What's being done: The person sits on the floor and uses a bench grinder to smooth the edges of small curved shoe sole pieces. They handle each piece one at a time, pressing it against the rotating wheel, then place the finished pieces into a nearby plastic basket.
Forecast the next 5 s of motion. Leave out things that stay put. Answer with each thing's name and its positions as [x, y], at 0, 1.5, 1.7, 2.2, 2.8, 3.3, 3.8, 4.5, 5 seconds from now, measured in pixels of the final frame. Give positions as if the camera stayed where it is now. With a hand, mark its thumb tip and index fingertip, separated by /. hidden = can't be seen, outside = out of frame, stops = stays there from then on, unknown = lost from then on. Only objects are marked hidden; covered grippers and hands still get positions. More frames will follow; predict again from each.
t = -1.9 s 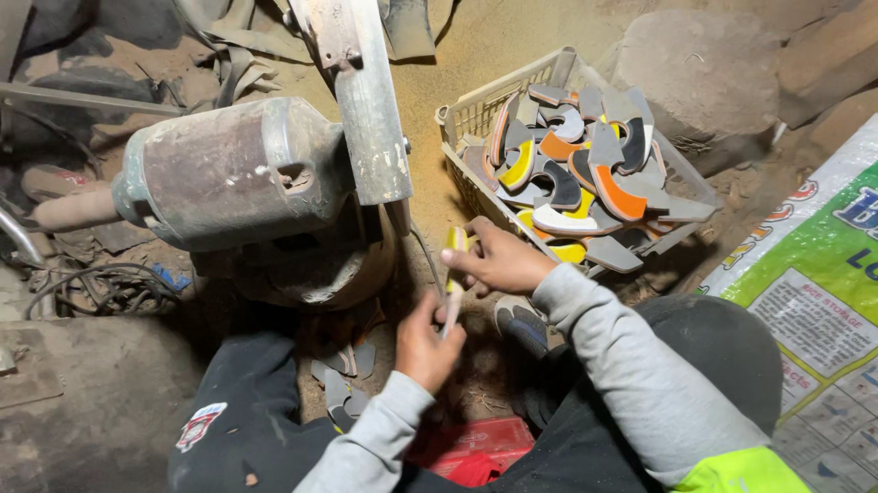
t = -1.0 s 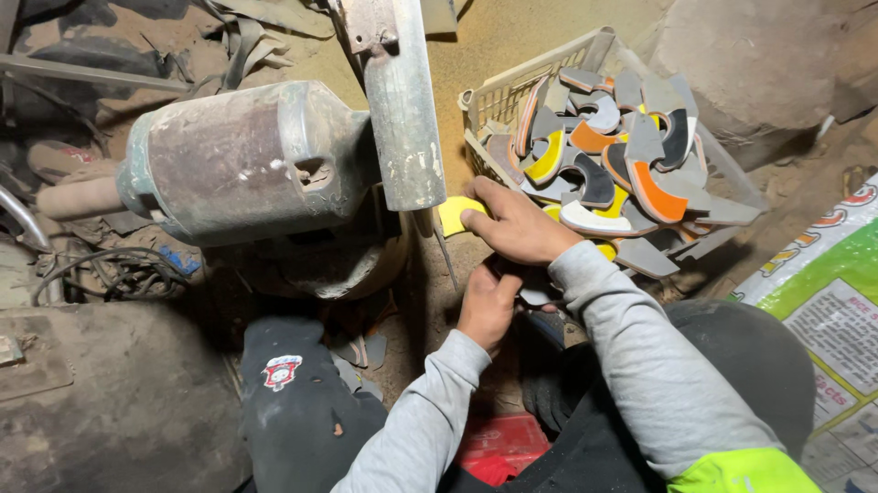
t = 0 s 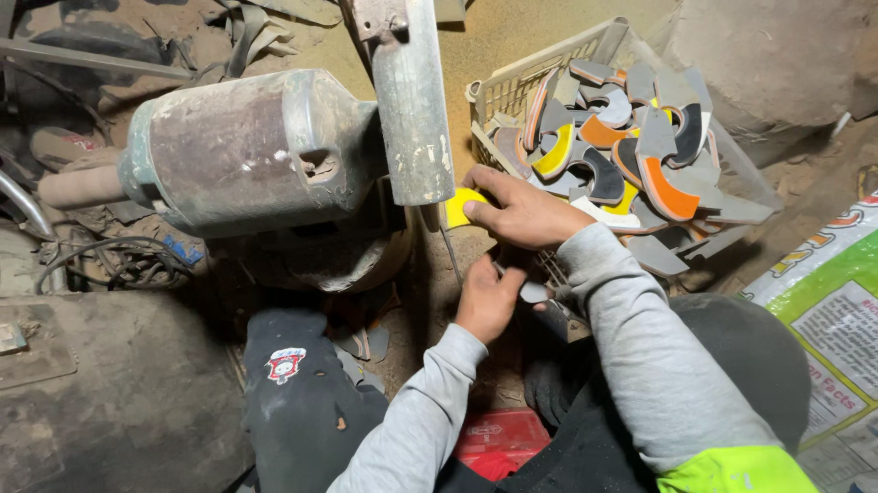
yellow and gray curved sole piece: [468, 208] [474, 220] [471, 219] [467, 217] [468, 215] [482, 241] [472, 239] [464, 234] [462, 231]
left hand: [521, 266]/[526, 259] [538, 265]/[533, 245] [539, 262]/[535, 244] [534, 263]/[538, 247] [524, 276]/[528, 256] [509, 273]/[512, 251] [482, 271]/[491, 256] [461, 256]/[478, 251] [453, 247]/[473, 235]
right hand: [467, 209]/[462, 193] [473, 236]/[461, 200] [471, 236]/[465, 196] [467, 232]/[461, 187] [460, 222]/[458, 176] [459, 209]/[464, 182] [455, 208]/[454, 176] [455, 197]/[455, 170] [453, 192]/[465, 170]

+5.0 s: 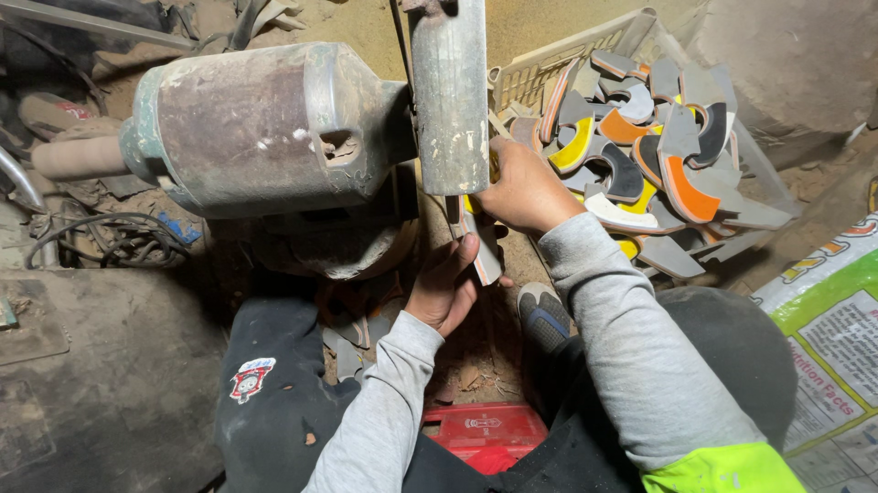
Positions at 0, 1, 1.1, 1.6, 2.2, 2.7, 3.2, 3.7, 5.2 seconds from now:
yellow and gray curved sole piece: [473, 223] [472, 228] [473, 232] [487, 229] [526, 250] [497, 230] [477, 208] [475, 206] [465, 207]
left hand: [465, 239]/[485, 227] [470, 246]/[484, 247] [478, 248]/[485, 256] [526, 280]/[526, 262] [549, 296]/[518, 261] [540, 284]/[549, 268] [551, 256]/[561, 238] [551, 251]/[560, 235] [479, 256]/[488, 230]
right hand: [468, 182]/[480, 160] [462, 186]/[472, 161] [460, 192]/[466, 164] [484, 225]/[475, 182] [546, 245]/[509, 197] [499, 237]/[518, 213] [497, 219]/[498, 198] [511, 219]/[491, 184] [471, 174]/[494, 167]

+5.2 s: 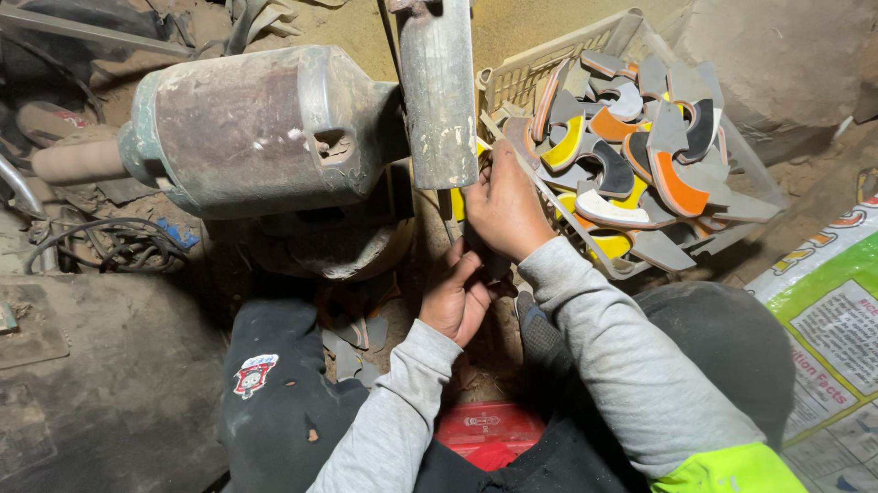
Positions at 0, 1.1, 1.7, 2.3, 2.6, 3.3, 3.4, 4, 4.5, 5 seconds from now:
yellow and gray curved sole piece: [460, 205] [466, 199] [462, 205] [503, 254] [526, 275] [496, 242] [485, 234] [478, 219] [471, 222] [469, 223]
left hand: [474, 254]/[483, 229] [469, 227]/[473, 220] [491, 256]/[501, 238] [559, 277]/[569, 264] [523, 286]/[499, 240] [499, 286]/[491, 282] [494, 271]/[482, 267] [504, 269]/[488, 234] [500, 266]/[490, 243] [494, 275]/[482, 245]
right hand: [465, 173]/[488, 166] [458, 149]/[487, 140] [465, 178]/[488, 162] [506, 253]/[506, 239] [525, 271]/[523, 267] [569, 143]/[581, 146] [518, 209]/[523, 211] [481, 216]/[483, 198] [471, 212]/[467, 195] [471, 214]/[467, 198]

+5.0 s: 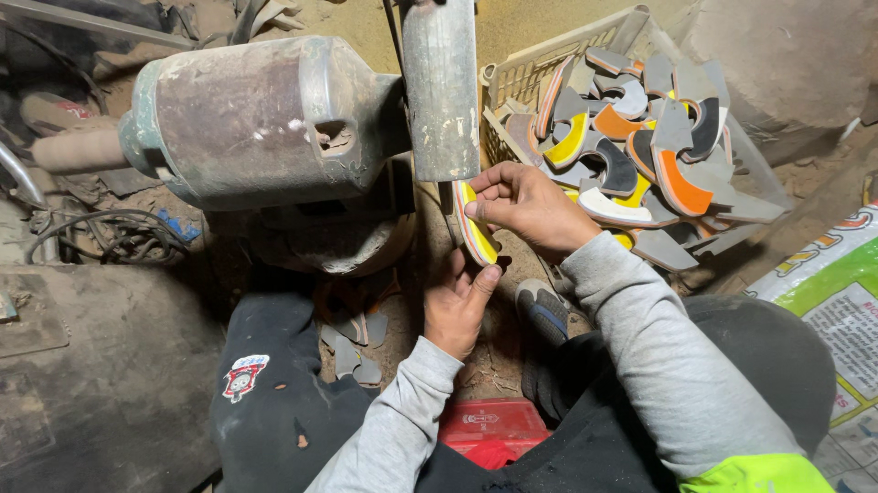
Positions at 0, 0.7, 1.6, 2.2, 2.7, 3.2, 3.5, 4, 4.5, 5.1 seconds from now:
yellow and gray curved sole piece: [471, 219] [470, 217] [468, 216] [467, 210] [467, 200] [471, 191] [472, 188] [507, 195] [543, 210] [537, 211]
left hand: [494, 272]/[483, 242] [492, 271]/[481, 241] [484, 252]/[484, 234] [476, 241]/[485, 228] [468, 226]/[482, 223] [462, 218]/[476, 221] [461, 210]/[476, 208] [496, 248]/[492, 221] [531, 287]/[518, 243] [527, 283]/[505, 235]
right hand: [472, 210]/[469, 194] [470, 209]/[468, 194] [463, 194]/[469, 184] [471, 182]/[473, 184] [477, 170]/[479, 177] [480, 161]/[475, 173] [485, 156]/[476, 167] [526, 163]/[515, 162] [557, 217]/[546, 199] [546, 217]/[544, 197]

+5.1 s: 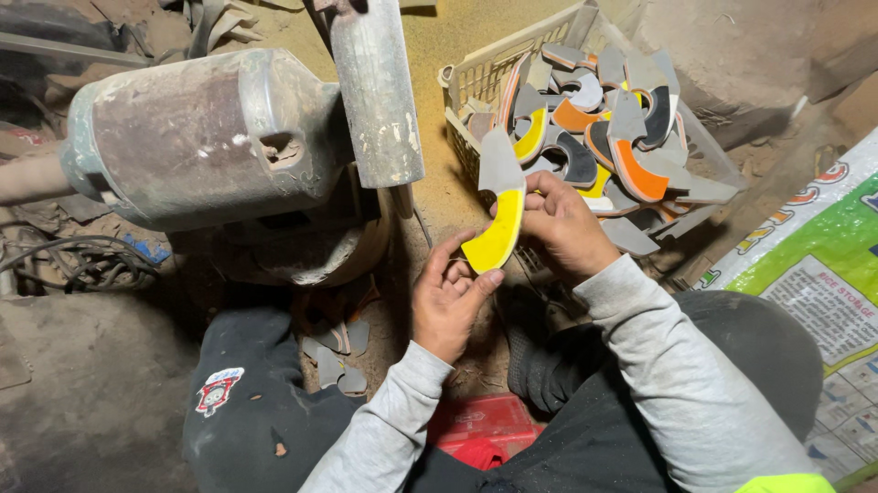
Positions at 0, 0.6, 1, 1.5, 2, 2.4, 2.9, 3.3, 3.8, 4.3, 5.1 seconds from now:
yellow and gray curved sole piece: [503, 208] [505, 260] [490, 295] [485, 258] [470, 228] [441, 204] [441, 197] [443, 206] [439, 198] [436, 201] [455, 222]
left hand: [498, 280]/[473, 234] [454, 310]/[461, 264] [448, 314]/[474, 277] [456, 276]/[472, 244] [507, 290]/[505, 259] [522, 230]/[528, 212] [514, 244]/[516, 215] [477, 253]/[486, 228] [454, 230]/[463, 221] [479, 245]/[489, 228] [507, 251]/[502, 260]
right hand: [512, 213]/[510, 194] [585, 176]/[583, 169] [518, 281]/[500, 252] [493, 281]/[467, 247] [470, 235]/[480, 210] [469, 217]/[459, 187] [455, 209]/[447, 175] [443, 195]/[457, 176] [429, 152]/[448, 144] [435, 171]/[451, 158] [457, 219]/[453, 198]

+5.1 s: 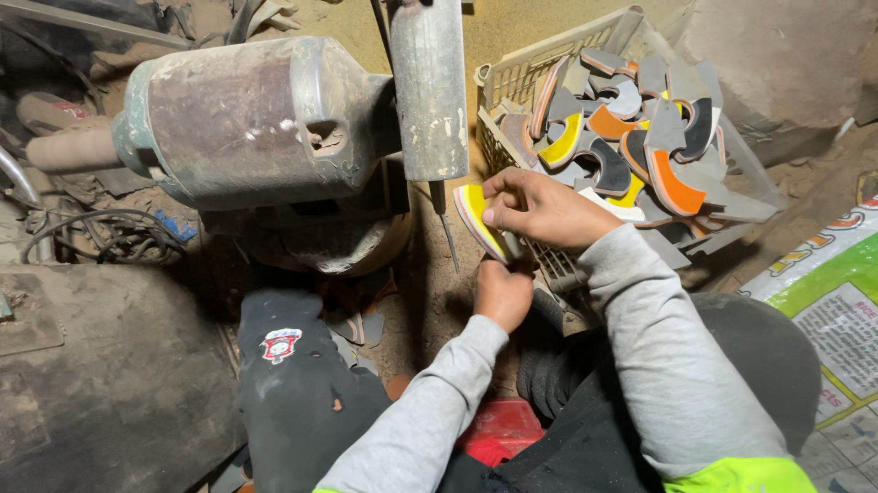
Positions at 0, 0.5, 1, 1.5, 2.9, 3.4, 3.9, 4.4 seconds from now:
yellow and gray curved sole piece: [480, 222] [478, 204] [476, 197] [469, 203] [464, 199] [464, 199] [464, 196] [491, 221]
left hand: [529, 255]/[523, 263] [558, 239]/[560, 230] [565, 236]/[566, 215] [513, 250]/[524, 261] [490, 227]/[501, 246] [480, 216]/[490, 235] [480, 216]/[494, 236] [522, 287]/[524, 287]
right hand: [484, 218]/[481, 197] [483, 224]/[472, 178] [475, 212]/[470, 169] [470, 188]/[472, 157] [463, 176]/[475, 170] [464, 162]/[479, 156] [461, 161]/[472, 154] [493, 221]/[502, 227]

